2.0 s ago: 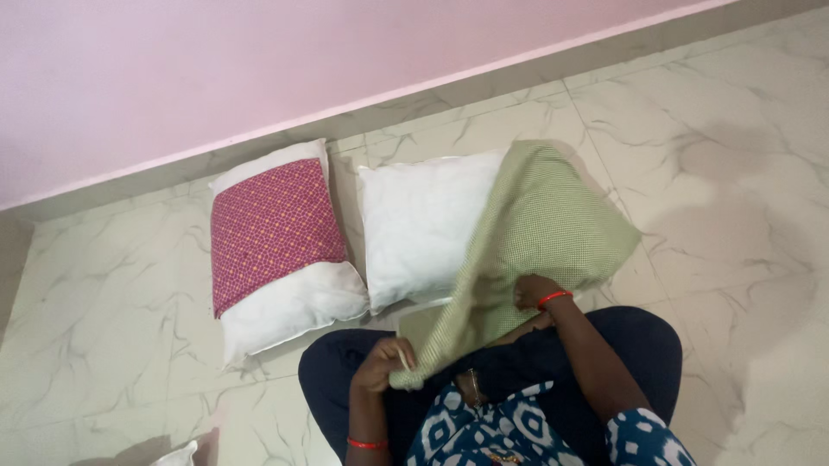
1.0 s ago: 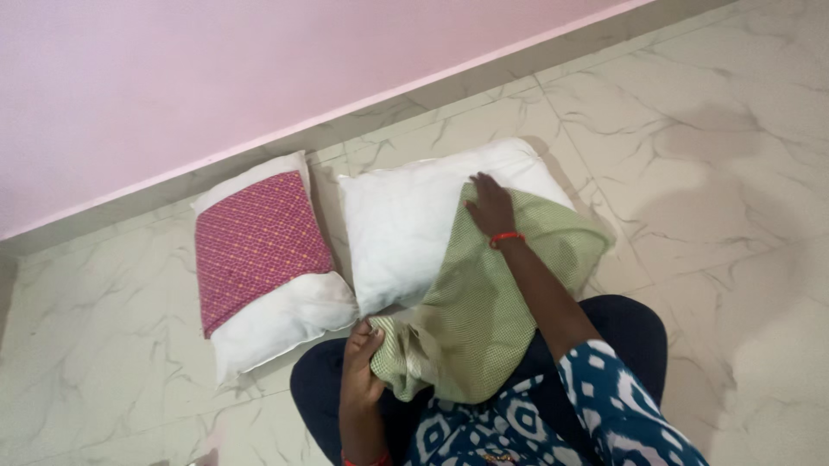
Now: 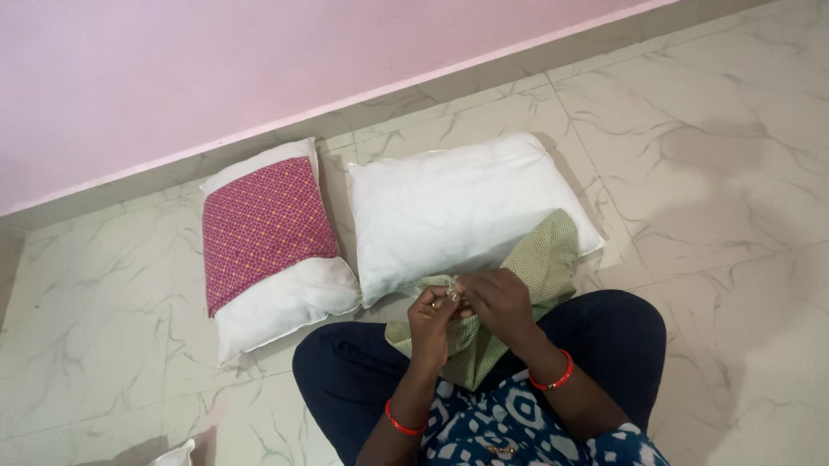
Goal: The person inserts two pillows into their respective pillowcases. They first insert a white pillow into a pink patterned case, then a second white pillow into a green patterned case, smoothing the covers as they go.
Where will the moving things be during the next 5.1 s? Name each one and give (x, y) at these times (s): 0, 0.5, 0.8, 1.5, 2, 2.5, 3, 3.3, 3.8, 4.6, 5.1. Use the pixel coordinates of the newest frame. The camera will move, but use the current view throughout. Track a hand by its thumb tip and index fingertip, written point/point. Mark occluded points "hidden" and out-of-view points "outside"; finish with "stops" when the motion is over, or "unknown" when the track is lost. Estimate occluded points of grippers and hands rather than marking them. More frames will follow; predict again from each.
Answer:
green checked pillowcase: (499, 324) (490, 308) (522, 294) (571, 264) (505, 274) (480, 237) (449, 133) (451, 235) (421, 129) (461, 221) (466, 232)
left hand: (455, 294)/(458, 293) (462, 307)/(458, 288) (483, 332)/(478, 312) (458, 361)/(453, 362) (382, 375)/(371, 350) (363, 199)/(359, 191) (349, 206)/(347, 202) (405, 330)/(410, 317) (319, 146)/(315, 136) (421, 304)/(420, 297) (449, 328)/(447, 322)
right hand: (461, 285)/(462, 276) (497, 274)/(490, 264) (548, 225)/(544, 215) (651, 179)/(650, 169) (631, 213)/(631, 205) (594, 147)/(587, 145) (573, 158)/(571, 151) (539, 284)/(536, 281) (530, 83)/(523, 73) (541, 254)/(541, 248) (558, 270)/(558, 260)

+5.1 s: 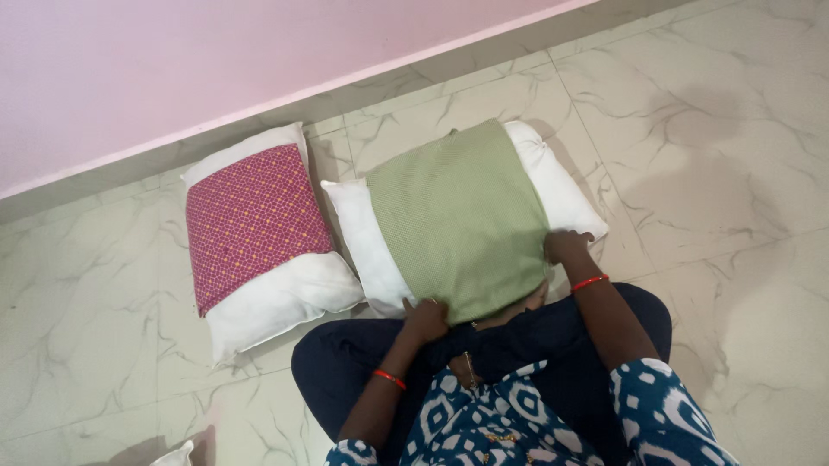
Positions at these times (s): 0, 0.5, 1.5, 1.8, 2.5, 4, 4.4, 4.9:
green checked pillowcase: (460, 223) (460, 220) (472, 182) (526, 171) (661, 190) (674, 187) stops
pink patterned pillowcase: (255, 223) (255, 223) (255, 223) (255, 223) (255, 223) (381, 200) (441, 199) (453, 193)
white pillow: (464, 220) (464, 219) (471, 186) (525, 180) (664, 203) (672, 204) stops
white pillow: (264, 245) (264, 245) (264, 245) (264, 245) (251, 251) (396, 218) (445, 222) (455, 221)
left hand: (444, 320)/(442, 314) (423, 290)/(419, 286) (397, 284)/(368, 273) (395, 283)/(371, 274) (357, 287)/(313, 300) (457, 284)/(449, 300) (477, 314)/(474, 328) (380, 249)/(374, 237)
right hand: (553, 261)/(554, 250) (556, 233)/(554, 229) (481, 219)/(505, 182) (521, 208)/(563, 183) (632, 210)/(695, 214) (524, 263)/(532, 246) (497, 266)/(497, 254) (510, 251)/(509, 238)

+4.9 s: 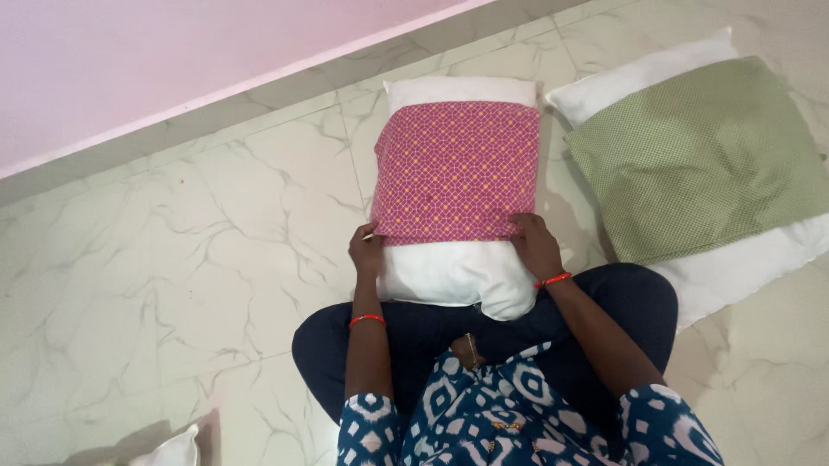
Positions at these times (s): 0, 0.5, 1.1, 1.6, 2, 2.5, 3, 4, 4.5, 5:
pink patterned pillowcase: (456, 172) (461, 186) (443, 185) (453, 169) (446, 168) (390, 207) (390, 213) (400, 214) (398, 213) (435, 212)
white pillow: (459, 197) (459, 197) (459, 197) (459, 197) (452, 200) (511, 148) (678, 290) (628, 291) (629, 322) (643, 335)
left hand: (382, 234)/(376, 222) (352, 237)/(352, 228) (357, 167)/(348, 152) (402, 232)/(384, 229) (387, 223)/(390, 226) (308, 246)/(315, 229) (383, 241)/(389, 240) (505, 284)/(490, 261) (447, 276)/(436, 266) (505, 220)/(503, 216)
right hand: (513, 233)/(513, 220) (572, 206)/(569, 201) (519, 128)/(518, 117) (496, 233)/(532, 224) (482, 247)/(509, 242) (557, 191)/(590, 179) (537, 300)/(544, 303) (642, 340)/(645, 331) (542, 216)/(549, 205) (527, 225)/(521, 189)

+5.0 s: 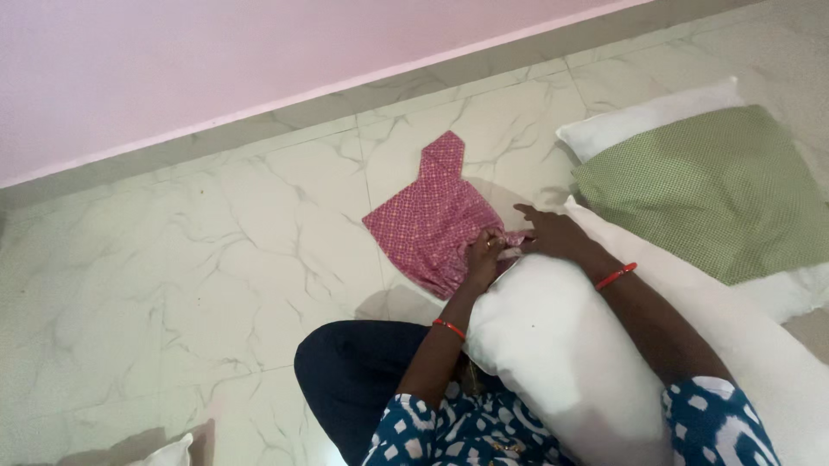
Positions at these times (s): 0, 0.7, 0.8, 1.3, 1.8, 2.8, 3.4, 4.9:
pink patterned pillowcase: (438, 227) (452, 206) (459, 199) (505, 211) (546, 210) (464, 186) (481, 190) (454, 235)
white pillow: (635, 356) (635, 356) (635, 356) (635, 356) (635, 356) (635, 356) (619, 363) (617, 363)
left hand: (505, 239)/(503, 235) (417, 226)/(413, 219) (415, 220)/(420, 211) (429, 259)/(415, 269) (477, 240)/(488, 248) (432, 279)/(435, 278) (463, 274)/(461, 267) (462, 331)/(464, 321)
right hand: (526, 245)/(522, 210) (558, 172)/(556, 148) (582, 168)/(584, 137) (624, 190)/(624, 162) (622, 223)/(604, 194) (569, 205)/(566, 206) (543, 243)/(553, 217) (562, 208)/(558, 207)

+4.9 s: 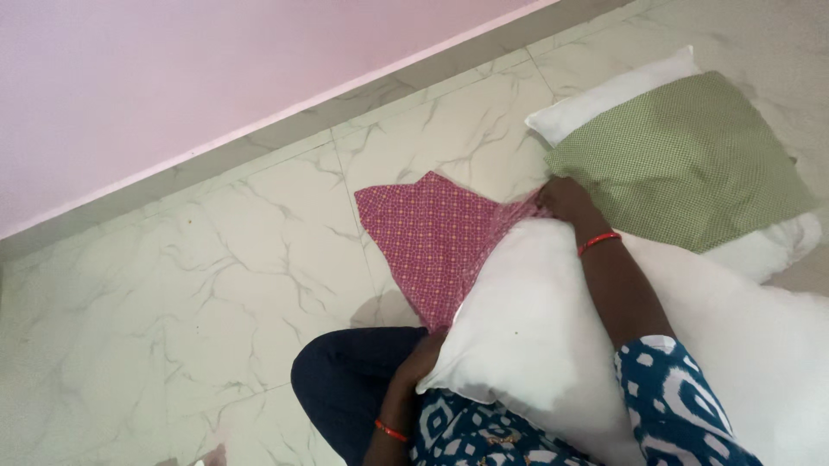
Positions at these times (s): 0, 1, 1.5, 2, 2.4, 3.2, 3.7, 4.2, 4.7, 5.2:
pink patterned pillowcase: (434, 239) (425, 218) (435, 216) (442, 233) (445, 226) (442, 232) (445, 226) (443, 258) (438, 253) (390, 237)
white pillow: (609, 349) (577, 334) (572, 338) (572, 338) (572, 338) (570, 340) (590, 330) (611, 341) (599, 332) (532, 317)
left hand: (454, 334)/(456, 323) (425, 276)/(425, 278) (412, 271)/(409, 283) (426, 317)/(423, 318) (444, 288)/(439, 290) (449, 314)/(456, 317) (431, 306)/(431, 304) (470, 344)/(455, 348) (453, 317)/(449, 329) (405, 282)/(380, 266)
right hand: (540, 200)/(537, 199) (521, 194)/(513, 186) (518, 188)/(516, 180) (549, 190)/(546, 176) (551, 189)/(552, 179) (567, 212)/(575, 213) (462, 342)/(446, 291) (473, 320)/(469, 310) (566, 230)/(584, 225) (469, 232)/(471, 204)

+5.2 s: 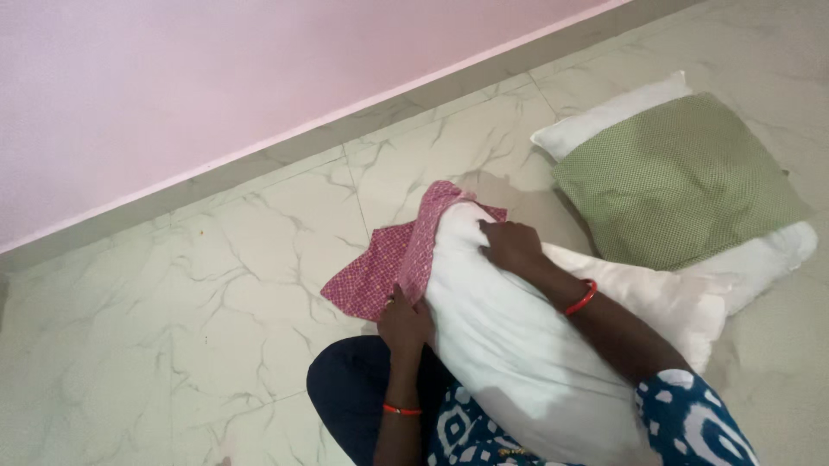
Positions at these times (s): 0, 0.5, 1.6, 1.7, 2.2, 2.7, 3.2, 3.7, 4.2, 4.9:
pink patterned pillowcase: (402, 259) (383, 271) (415, 249) (413, 227) (429, 165) (419, 185) (441, 189) (472, 220) (473, 230) (461, 229)
white pillow: (551, 337) (548, 345) (530, 320) (516, 304) (440, 270) (474, 288) (475, 287) (475, 284) (474, 293) (462, 307)
left hand: (419, 303)/(393, 288) (441, 240)/(444, 230) (476, 351)/(488, 360) (450, 324)/(460, 321) (375, 287)/(399, 256) (527, 403)/(539, 387) (444, 216)/(432, 196) (477, 295)/(484, 284) (481, 314)/(483, 304) (401, 195)/(399, 189)
right hand: (481, 251)/(482, 224) (468, 280)/(451, 250) (555, 252)/(563, 223) (547, 239)/(556, 203) (494, 284)/(505, 278) (464, 244)/(464, 214) (453, 284)/(456, 231) (458, 240)/(466, 210) (450, 210)/(453, 180) (421, 238)/(419, 212)

